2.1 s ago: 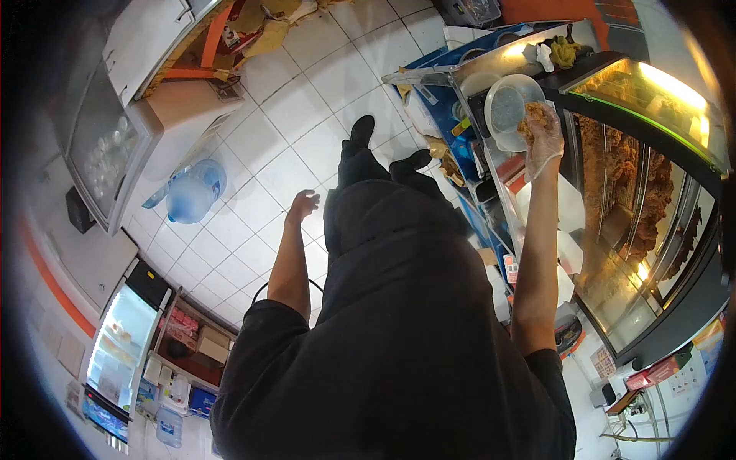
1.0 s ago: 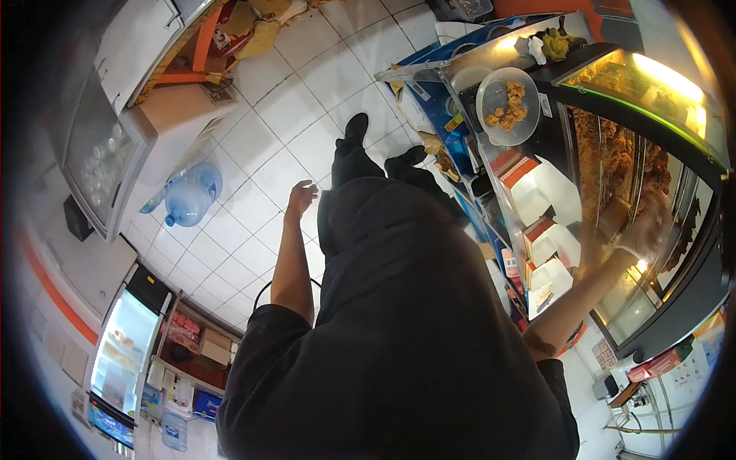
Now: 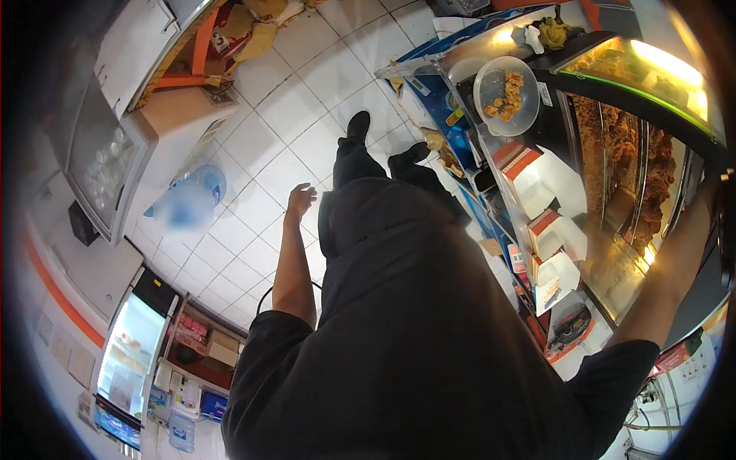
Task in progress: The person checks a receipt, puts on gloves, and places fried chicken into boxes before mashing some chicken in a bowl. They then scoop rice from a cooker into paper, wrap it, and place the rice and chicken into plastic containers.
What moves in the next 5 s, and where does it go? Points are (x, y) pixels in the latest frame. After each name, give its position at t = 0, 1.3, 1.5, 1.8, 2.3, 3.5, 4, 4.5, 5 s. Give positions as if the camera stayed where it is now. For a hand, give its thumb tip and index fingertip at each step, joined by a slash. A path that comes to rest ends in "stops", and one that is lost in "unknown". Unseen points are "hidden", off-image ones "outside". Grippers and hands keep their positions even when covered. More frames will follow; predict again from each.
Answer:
clear round plastic bowl: (506, 97) (506, 97) (506, 97) (506, 97) (506, 97) (501, 95) (549, 248) (565, 264) (568, 285)
handful of small fried chicken bits: (506, 99) (506, 99) (506, 99) (506, 99) (506, 99) (499, 96) (546, 244) (563, 267) (563, 268)
left hand: (313, 188)/(310, 184) (313, 171)/(310, 166) (322, 174)/(320, 171) (320, 172)/(319, 168) unknown

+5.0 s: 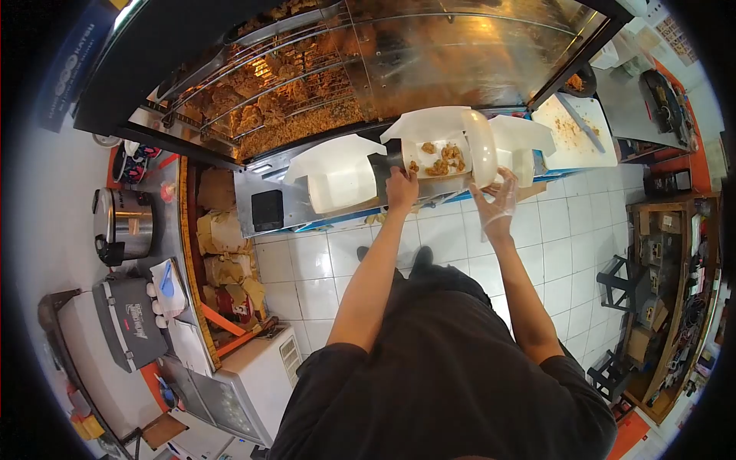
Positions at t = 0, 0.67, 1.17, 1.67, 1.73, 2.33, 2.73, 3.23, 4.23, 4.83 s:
clear round plastic bowl: (480, 149) (491, 166) (268, 224) (262, 203) stops
dark stone pestle: hidden hidden hidden hidden hidden hidden hidden (593, 59) (565, 76) (557, 51)
left hand: (413, 172)/(403, 173) (409, 168)/(400, 169) (342, 292)/(337, 291) (339, 305)/(338, 304) (346, 297)/(344, 296) (432, 287)/(430, 286) (446, 313)/(442, 310) (511, 296)/(504, 295) (517, 289)/(509, 288) (516, 282)/(508, 283)
right hand: (474, 187)/(496, 168) (489, 204)/(510, 189) (293, 227)/(291, 226) (292, 233)/(294, 235) (317, 238)/(315, 243) (581, 87)/(581, 87) (579, 75)/(580, 66) (590, 66)/(588, 60) (571, 73)/(571, 73) (554, 54)/(552, 51)

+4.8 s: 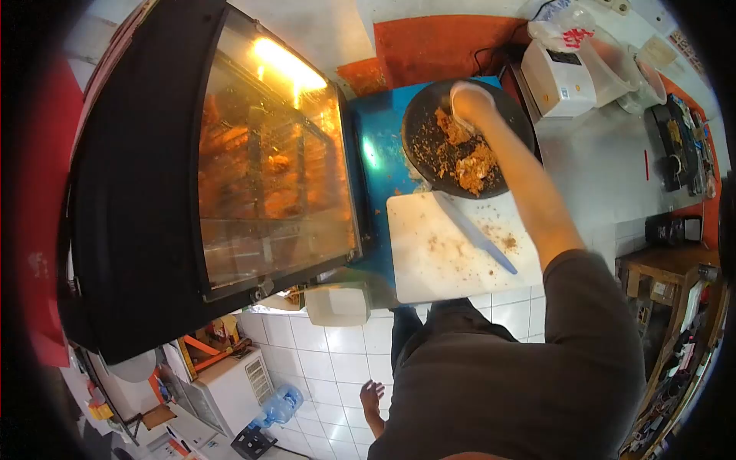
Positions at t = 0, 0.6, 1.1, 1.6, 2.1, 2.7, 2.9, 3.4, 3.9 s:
dark stone pestle: (463, 120) (453, 117) (467, 119) hidden hidden (506, 128) (506, 128) hidden hidden
piece of fried chicken: (451, 127) (451, 127) (451, 127) (451, 127) (451, 127) (443, 112) (450, 108) (387, 290) (343, 299)
small curled order slip: hidden hidden hidden hidden (268, 288) (265, 329) (279, 360) (329, 366) hidden
left hand: (374, 383)/(372, 379) (396, 389)/(395, 385) (397, 385)/(396, 382) (357, 365)/(357, 361) (276, 291)/(264, 290) (266, 337)/(260, 334) (278, 368)/(274, 365) (320, 349)/(320, 341) (342, 314)/(345, 309)
right hand: (456, 127)/(458, 120) (443, 109)/(448, 109) (480, 135)/(484, 131) (484, 127)/(487, 123) (462, 131)/(475, 107) (434, 124)/(437, 111) (443, 110)/(444, 101) (387, 307)/(375, 282) (351, 313)/(341, 305)

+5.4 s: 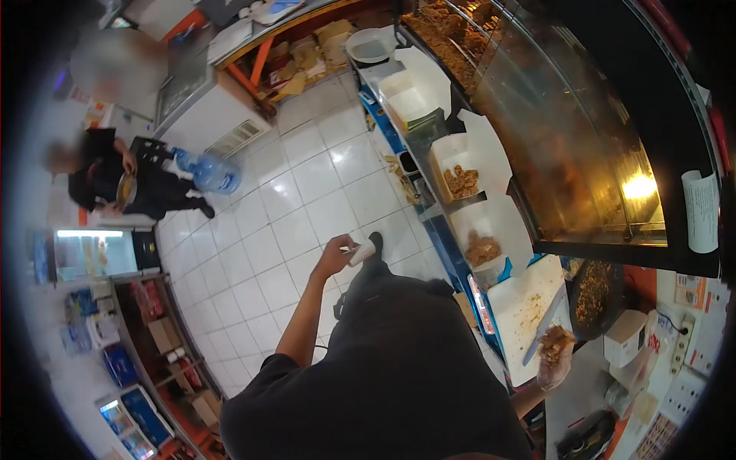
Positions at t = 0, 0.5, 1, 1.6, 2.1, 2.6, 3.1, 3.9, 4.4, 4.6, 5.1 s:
piece of fried chicken: (555, 343) (423, 105) (412, 110) stops
small curled order slip: (361, 252) (309, 238) (315, 246) (457, 283) (565, 256) (690, 133) (663, 76) (684, 121) hidden hidden hidden
left hand: (355, 253)/(354, 250) (298, 238)/(305, 233) (319, 248)/(312, 236) (457, 276)/(461, 280) (544, 275)/(563, 287) unknown
right hand: (569, 344)/(564, 329) (419, 111)/(422, 109) (426, 120)/(429, 111) (532, 325)/(533, 300) (551, 348)/(549, 330) (560, 353)/(559, 338) (558, 355)/(557, 342) (553, 346)/(551, 332) (545, 340)/(544, 327) (543, 336)/(541, 323) (569, 318)/(567, 301)

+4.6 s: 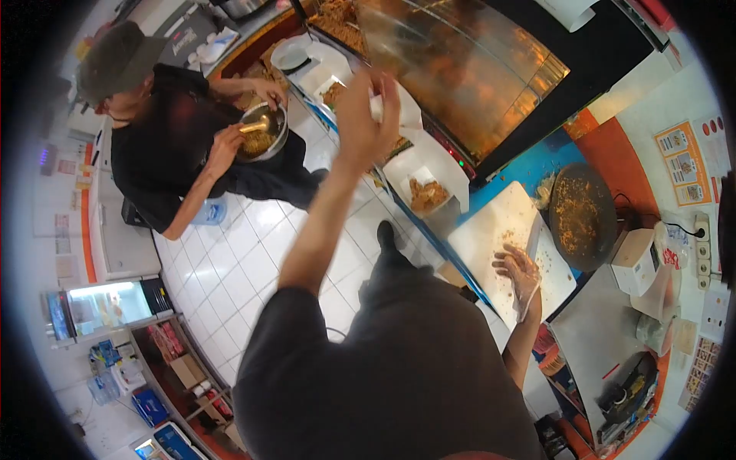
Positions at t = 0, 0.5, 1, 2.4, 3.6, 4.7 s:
left hand: (390, 86)/(391, 85) (384, 158)/(376, 150) (584, 243)/(601, 222) (591, 185)/(589, 178) (448, 217)/(447, 214) (498, 363)/(497, 356)
right hand: (508, 257)/(505, 246) (525, 225)/(521, 211) (602, 198)/(596, 190) (584, 215)/(594, 200) (500, 259)/(504, 262) outside

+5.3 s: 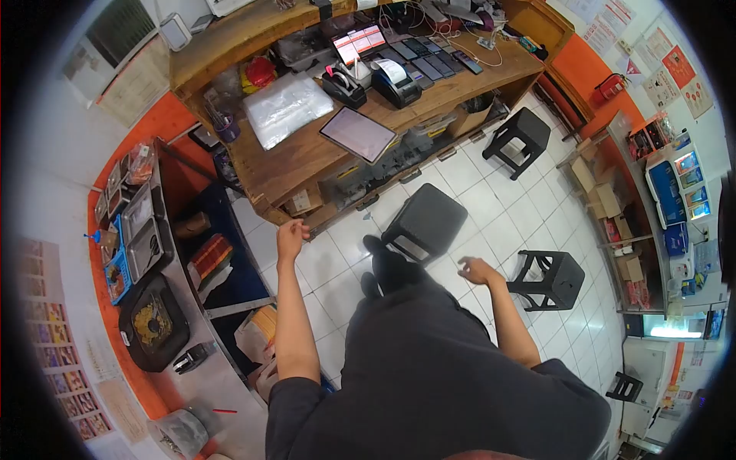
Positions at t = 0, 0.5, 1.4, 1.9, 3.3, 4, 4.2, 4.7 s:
long white printed receipt: (391, 71) (391, 71) (388, 69) (394, 72) (415, 44) (393, 4) (399, 6) outside
short white printed receipt: hidden hidden hidden hidden (383, 70) (405, 40) (423, 47) (393, 188)
left hand: (299, 225)/(305, 224) (334, 303)/(337, 306) (426, 239)/(421, 243) (390, 153)/(382, 155) (374, 55)/(369, 60) (398, 16)/(397, 22) (417, 20)/(413, 27) (381, 171)/(369, 178)
right hand: (459, 273)/(460, 263) (430, 151)/(426, 146) (406, 81)/(403, 72) (402, 83)/(397, 81) (412, 35)/(411, 40) outside stops

